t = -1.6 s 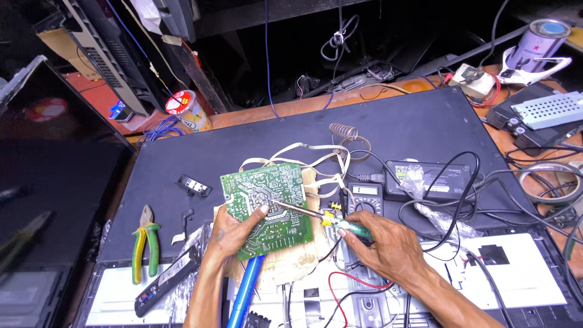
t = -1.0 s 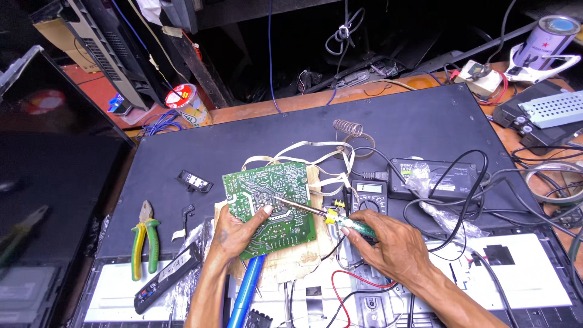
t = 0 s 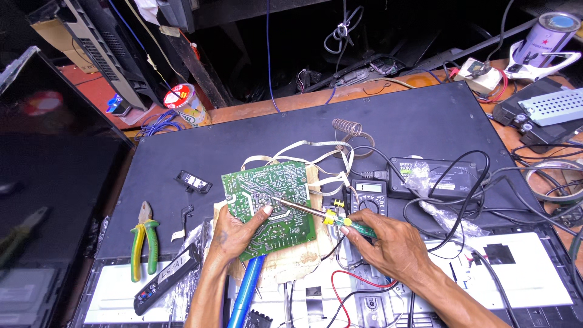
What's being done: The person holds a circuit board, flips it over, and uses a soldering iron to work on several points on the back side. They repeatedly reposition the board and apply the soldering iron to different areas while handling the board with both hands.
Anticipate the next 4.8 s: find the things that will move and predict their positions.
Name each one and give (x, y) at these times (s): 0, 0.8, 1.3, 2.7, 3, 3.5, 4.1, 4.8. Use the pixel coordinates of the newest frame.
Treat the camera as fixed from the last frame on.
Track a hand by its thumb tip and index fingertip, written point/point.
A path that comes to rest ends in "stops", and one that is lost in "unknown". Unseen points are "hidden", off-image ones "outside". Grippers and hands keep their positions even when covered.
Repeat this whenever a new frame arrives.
green and brown circuit board: (270, 208) (274, 211) (276, 214) (275, 212) (275, 215) (274, 216) (275, 217) (281, 216)
soldering iron with green handle: (332, 219) (337, 223) (343, 224) (343, 221) (342, 223) (342, 223) (343, 224) (353, 220)
left hand: (270, 207)/(264, 203) (275, 212)/(258, 220) (264, 208)/(259, 221) (257, 210)/(234, 213) (260, 206)/(248, 210) (252, 203)/(241, 215) (254, 205)/(242, 215) (286, 217)/(268, 211)
right hand: (346, 232)/(352, 222) (353, 237)/(362, 234) (361, 237)/(366, 232) (361, 236)/(365, 227) (360, 237)/(362, 229) (361, 237)/(363, 229) (360, 237)/(363, 230) (376, 234)/(381, 223)

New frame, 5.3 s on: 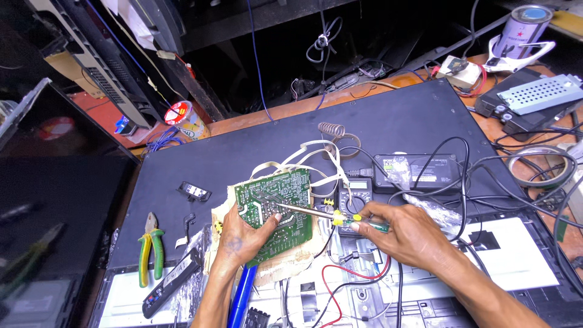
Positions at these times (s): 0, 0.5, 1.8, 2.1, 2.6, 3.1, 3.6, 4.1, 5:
green and brown circuit board: (274, 215) (277, 213) (272, 217) (272, 217) (268, 214) (261, 210) (260, 211) (276, 226) (281, 246)
soldering iron with green handle: (338, 218) (342, 216) (338, 217) (338, 218) (337, 214) (339, 212) (339, 211) (392, 200) (355, 218)
left hand: (277, 215)/(262, 203) (279, 220)/(263, 210) (278, 215)/(257, 231) (278, 216)/(252, 234) (272, 212)/(265, 205) (260, 210)/(255, 196) (261, 210)/(255, 199) (273, 236)/(274, 225) (271, 256)/(280, 261)
right hand: (358, 230)/(362, 222) (363, 223)/(364, 221) (356, 230)/(359, 217) (354, 230)/(359, 220) (355, 225)/(358, 217) (355, 223)/(359, 213) (354, 224)/(359, 210) (395, 221)/(391, 209) (330, 254)/(332, 231)

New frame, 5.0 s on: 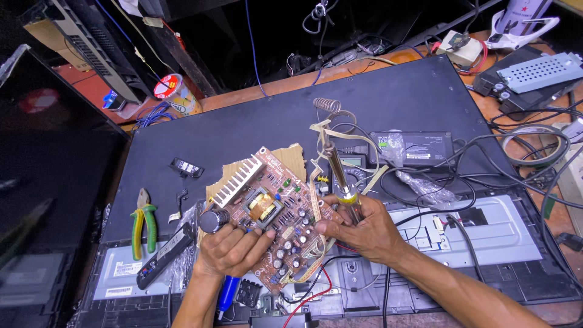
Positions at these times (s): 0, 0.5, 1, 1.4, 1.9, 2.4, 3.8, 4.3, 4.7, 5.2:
green and brown circuit board: (271, 219) (277, 219) (297, 214) (299, 215) (301, 215) (301, 215) (302, 218) (302, 217) (295, 218) (264, 204)
soldering iron with green handle: (346, 193) (346, 193) (348, 183) (347, 185) (347, 183) (347, 181) (347, 183) (347, 181) (347, 167) (331, 151)
left hand: (262, 228)/(271, 233) (272, 228)/(278, 227) (297, 251)/(298, 221) (294, 230)/(297, 225) (297, 227)/(294, 225) (295, 226)/(294, 226) (297, 229)/(294, 228) (299, 228)/(297, 228) (289, 262)/(297, 227) (254, 224)/(248, 220)
right hand: (320, 227)/(323, 206) (325, 221)/(323, 204) (330, 203)/(328, 197) (329, 207)/(328, 200) (328, 206)/(328, 200) (326, 206)/(326, 201) (329, 210)/(329, 204) (330, 209)/(329, 204) (330, 202)/(332, 201) (312, 187)/(307, 183)

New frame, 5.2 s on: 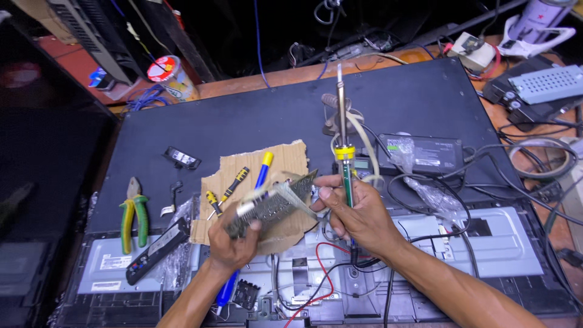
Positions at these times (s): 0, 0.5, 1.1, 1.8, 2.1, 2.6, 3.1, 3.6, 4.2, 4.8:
green and brown circuit board: (270, 204) (265, 198) (266, 201) (262, 203) (265, 205) (273, 210) (291, 213) stops
soldering iron with green handle: (344, 153) (333, 187) (319, 203) (321, 213) (328, 218) (341, 226) (364, 234) (365, 231) (364, 227) (359, 231)
left hand: (258, 225)/(251, 220) (251, 195)/(226, 192) (256, 197)/(219, 195) (236, 189)/(222, 194) (241, 192)/(245, 205) (254, 197)/(256, 209) (278, 206)/(280, 200) (284, 204)/(280, 191) (282, 202)/(278, 193) (285, 202)/(283, 192)
right hand: (324, 190)/(316, 185) (339, 213)/(332, 201) (334, 219)/(327, 207) (339, 229)/(345, 220) (345, 235)/(349, 223) (361, 245)/(364, 233) (386, 260)/(390, 241) (386, 257)/(389, 238) (400, 253)/(391, 232) (410, 262)/(387, 237)

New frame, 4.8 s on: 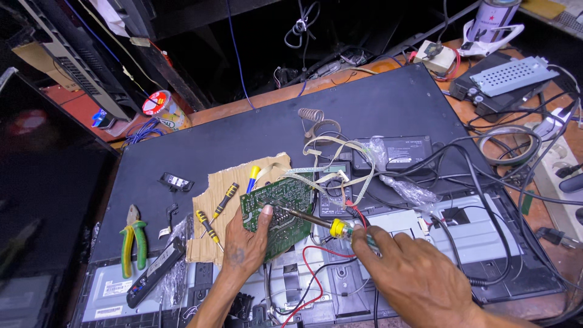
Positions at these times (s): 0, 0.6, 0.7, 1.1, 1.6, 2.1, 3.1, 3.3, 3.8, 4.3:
green and brown circuit board: (278, 216) (280, 220) (278, 219) (273, 220) (271, 221) (266, 219) (283, 259) (282, 257) (296, 238) (296, 236)
soldering iron with green handle: (338, 229) (343, 238) (344, 235) (341, 236) (336, 246) (331, 243) (358, 200) (353, 206) (352, 192) (347, 196)
left hand: (267, 208)/(267, 201) (265, 209)/(262, 192) (264, 210)/(263, 197) (263, 214)/(256, 196) (260, 217)/(261, 215) (255, 216)/(257, 218) (292, 281)/(297, 271) (300, 292)/(303, 281) (309, 291)/(302, 255) (299, 248)/(298, 244)
right hand: (388, 253)/(363, 231) (362, 257)/(368, 240) (364, 254)/(370, 239) (362, 257)/(366, 237) (352, 274)/(359, 249) (349, 264)/(353, 245) (336, 241)/(340, 212) (335, 241)/(330, 226) (332, 216)/(331, 216) (329, 219)/(327, 214)

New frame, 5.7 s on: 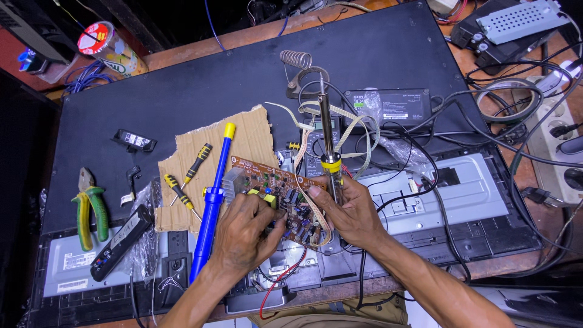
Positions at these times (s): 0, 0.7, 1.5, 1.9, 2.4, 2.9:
green and brown circuit board: (278, 202) (282, 205) (281, 204) (276, 205) (239, 178) (202, 160)
soldering iron with green handle: (332, 164) (338, 152) (337, 153) (331, 151) (311, 136) (279, 182)
left hand: (283, 216)/(276, 216) (282, 243)/(276, 218) (267, 230)/(281, 215) (274, 234)/(276, 212) (224, 202)/(223, 184) (185, 162)/(164, 174)
right hand: (312, 192)/(305, 185) (316, 183)/(314, 181) (315, 182)/(313, 182) (310, 179)/(308, 179) (292, 173)/(287, 149) (293, 201)/(289, 169)

